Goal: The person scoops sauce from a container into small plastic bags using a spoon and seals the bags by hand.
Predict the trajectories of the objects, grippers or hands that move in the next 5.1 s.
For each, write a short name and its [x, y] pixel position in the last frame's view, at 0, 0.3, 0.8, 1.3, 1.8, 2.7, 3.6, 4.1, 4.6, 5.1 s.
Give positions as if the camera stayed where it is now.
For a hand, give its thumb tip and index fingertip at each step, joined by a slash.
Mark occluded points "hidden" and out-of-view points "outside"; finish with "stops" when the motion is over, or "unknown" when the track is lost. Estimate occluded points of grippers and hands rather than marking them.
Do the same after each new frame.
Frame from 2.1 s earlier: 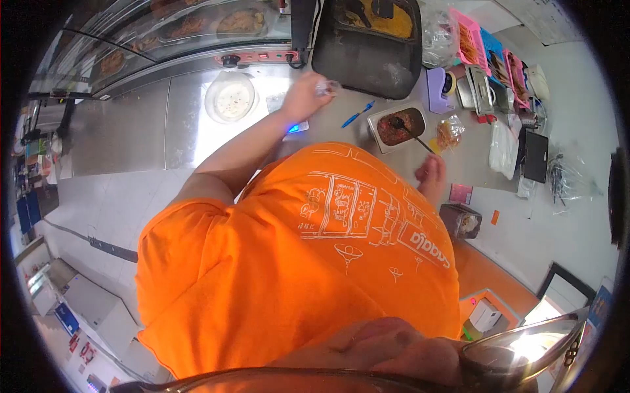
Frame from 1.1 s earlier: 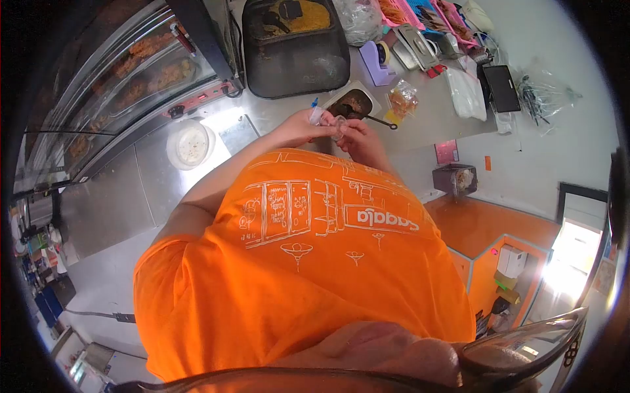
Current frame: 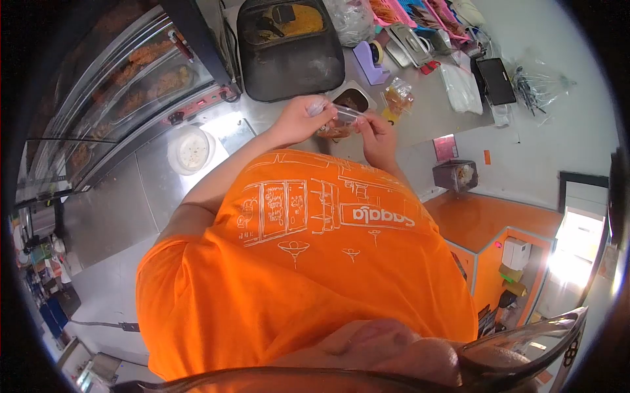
small clear zip bag: [341, 123] [339, 131] [368, 150] [411, 105] stops
small clear zip bag: hidden hidden hidden [340, 118] [358, 119] [340, 132] [341, 129] [336, 133] [334, 134] [330, 136]
bunch of empty clear plastic bags: [315, 109] [319, 119] [309, 103] [322, 111] [320, 108] [323, 120] [323, 123] [320, 125] [325, 135] [323, 125]
left hand: [336, 112]/[334, 117] [337, 125]/[334, 128] [325, 111]/[329, 111] [329, 108]/[342, 97] [329, 108]/[334, 111] [341, 133]/[336, 135] [339, 137]/[333, 138] [334, 140]/[332, 142] [334, 141]/[331, 143] [326, 135]/[326, 123]
right hand: [357, 120]/[354, 123] [347, 129]/[348, 131] [387, 134]/[387, 140] [350, 119]/[352, 119] [365, 116]/[357, 113] [335, 140]/[340, 136] [337, 142]/[341, 142] [334, 147]/[340, 145] [340, 137]/[345, 137] [335, 144]/[341, 135]

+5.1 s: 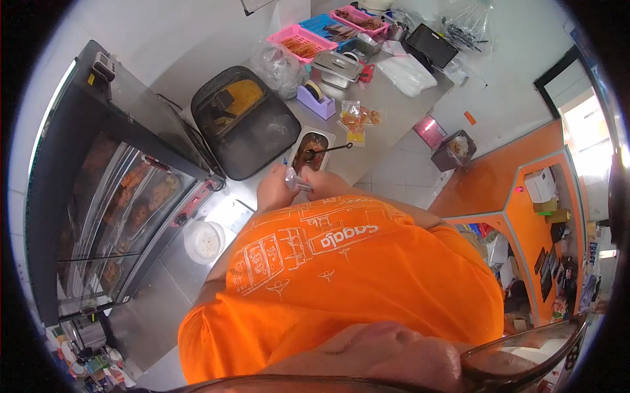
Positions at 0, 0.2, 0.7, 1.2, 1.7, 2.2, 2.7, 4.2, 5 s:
black long-handled spoon: [329, 149] [329, 149] [329, 149] [329, 149] [329, 149] [329, 149] [317, 149] [314, 165] [309, 157]
small clear zip bag: [300, 184] [301, 174] [307, 176] [309, 149] [315, 168] [288, 179] [271, 187] [291, 180] [290, 178]
bunch of empty clear plastic bags: [290, 178] [293, 179] [296, 183] [296, 156] [303, 173] [279, 182] [263, 190] [284, 181] [285, 181]
left hand: [296, 185]/[292, 175] [296, 183]/[293, 175] [298, 168]/[299, 174] [302, 163]/[296, 148] [309, 185]/[309, 152] [292, 192]/[292, 178] [276, 195]/[277, 187] [300, 187]/[302, 183] [301, 185]/[302, 185]
right hand: [308, 188]/[308, 178] [308, 172]/[311, 169] [311, 159]/[312, 176] [313, 145]/[327, 143] [316, 160]/[324, 147] [322, 169]/[329, 164] [318, 152]/[317, 151] [314, 164]/[312, 164] [313, 164]/[311, 163]

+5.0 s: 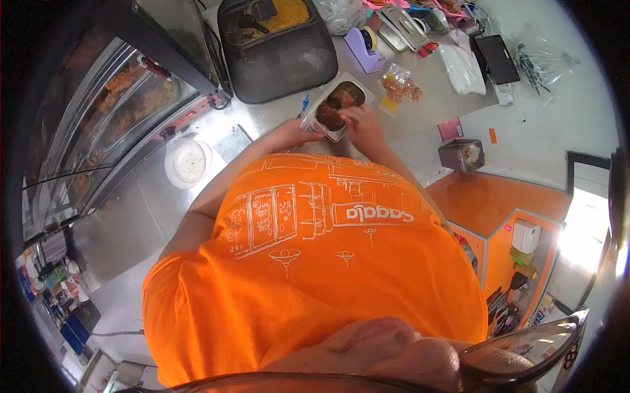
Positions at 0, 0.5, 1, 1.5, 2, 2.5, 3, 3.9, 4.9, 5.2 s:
black long-handled spoon: [343, 108] [354, 115] [370, 113] [353, 114] [358, 118] [344, 129] [372, 112] [354, 128] [388, 111] [382, 116]
small clear zip bag: [312, 123] [312, 123] [313, 123] [312, 123] [312, 124] [313, 124] [315, 124] [333, 112] [329, 97] [329, 98]
bunch of empty clear plastic bags: [305, 125] [305, 125] [305, 124] [305, 125] [304, 126] [305, 126] [307, 124] [323, 112] [317, 100] [317, 101]
left hand: [322, 137]/[322, 135] [323, 137]/[322, 135] [322, 136]/[321, 135] [323, 136]/[318, 138] [320, 139]/[323, 137] [320, 139]/[323, 135] [323, 137]/[324, 131] [333, 122]/[334, 103] [334, 107]/[329, 92] [332, 107]/[328, 92]
right hand: [345, 119]/[342, 116] [367, 111]/[355, 113] [383, 110]/[372, 110] [363, 110]/[352, 111] [371, 117]/[361, 116] [350, 130]/[343, 129] [390, 112]/[378, 111] [357, 125]/[351, 119] [411, 115]/[398, 111] [393, 120]/[385, 118]

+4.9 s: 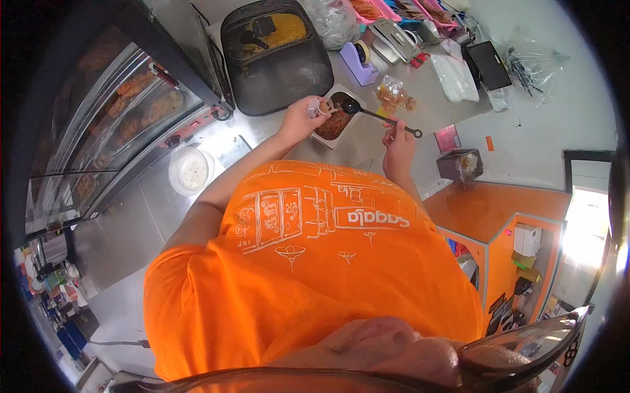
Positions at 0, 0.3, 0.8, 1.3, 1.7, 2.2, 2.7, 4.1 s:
black long-handled spoon: [380, 117] [374, 122] [372, 122] [360, 123] [350, 125] [359, 123] [338, 119] [351, 124]
small clear zip bag: [324, 106] [324, 107] [323, 107] [323, 110] [321, 108] [249, 134] [229, 153] [258, 119]
bunch of empty clear plastic bags: [313, 109] [313, 110] [312, 109] [314, 111] [311, 109] [241, 136] [213, 148] [246, 125]
left hand: [329, 116]/[324, 102] [327, 115]/[323, 102] [325, 115]/[321, 102] [329, 118]/[323, 105] [329, 115]/[323, 102] [259, 138]/[254, 128] [228, 151]/[215, 142] [263, 127]/[256, 118]
right hand: [402, 120]/[389, 117] [384, 126]/[377, 124] [384, 124]/[375, 123] [373, 128]/[367, 123] [365, 133]/[362, 126] [375, 121]/[368, 121] [358, 114]/[354, 114] [370, 121]/[360, 121]

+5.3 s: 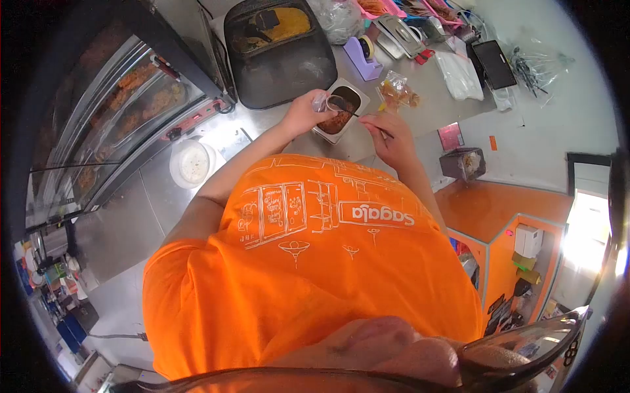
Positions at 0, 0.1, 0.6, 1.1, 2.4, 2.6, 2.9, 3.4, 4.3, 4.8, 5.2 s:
black long-handled spoon: [358, 117] [365, 114] [373, 105] stops
small clear zip bag: [330, 104] [329, 104] [328, 103] [336, 114] [336, 113] [333, 120] [334, 127] [333, 138] [397, 98] stops
small clear zip bag: hidden hidden hidden hidden hidden hidden hidden hidden hidden [334, 116] [376, 105]
bunch of empty clear plastic bags: [319, 103] [319, 103] [313, 104] [316, 107] [312, 103] [310, 104] [313, 112] [323, 129] [310, 110] [320, 126] [310, 118]
left hand: [334, 113]/[328, 99] [335, 113]/[329, 99] [331, 112]/[323, 98] [333, 114]/[333, 117] [332, 108]/[327, 110] [330, 108]/[326, 113] [330, 116]/[327, 124] [333, 135]/[326, 138] [314, 106]/[328, 96] [320, 123]/[335, 109] [310, 112]/[320, 107]
right hand: [370, 122]/[366, 120] [373, 118]/[369, 117] [375, 118]/[367, 121] [352, 116]/[342, 116] [350, 112]/[349, 106] [355, 114]/[350, 116] [355, 122]/[350, 128] [340, 135]/[340, 135] [402, 103]/[400, 101] [343, 118]/[345, 117] [379, 109]/[376, 108]

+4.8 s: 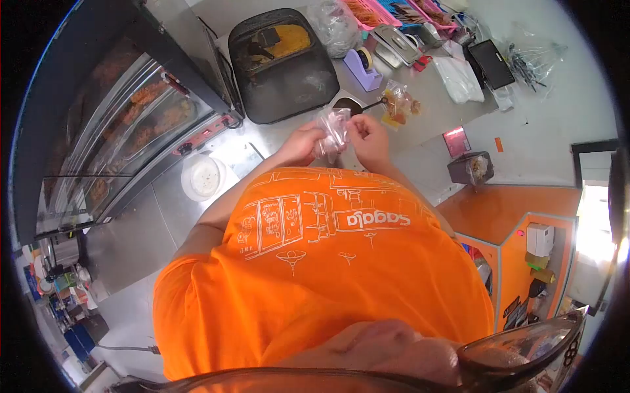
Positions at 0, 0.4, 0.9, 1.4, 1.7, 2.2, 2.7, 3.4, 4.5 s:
small clear zip bag: [339, 126] [378, 113] [354, 123] [334, 125] [335, 137] [334, 138] [339, 131] [341, 116] [320, 144]
bunch of empty clear plastic bags: [326, 136] [316, 130] [313, 126] [315, 128] [320, 134] [327, 139] [327, 132] [328, 123] [312, 144]
left hand: [325, 133]/[339, 119] [316, 123]/[324, 118] [332, 125]/[336, 129] [336, 131]/[337, 134] [337, 138]/[335, 139] [329, 141]/[325, 135] [330, 132]/[332, 133] [331, 124]/[328, 112] [322, 159]/[321, 148]
right hand: [347, 127]/[349, 127] [380, 117]/[378, 115] [357, 127]/[360, 127] [335, 141]/[343, 132] [338, 144]/[342, 139] [338, 148]/[344, 132] [347, 132]/[341, 138] [339, 122]/[352, 122] [374, 110]/[373, 112]

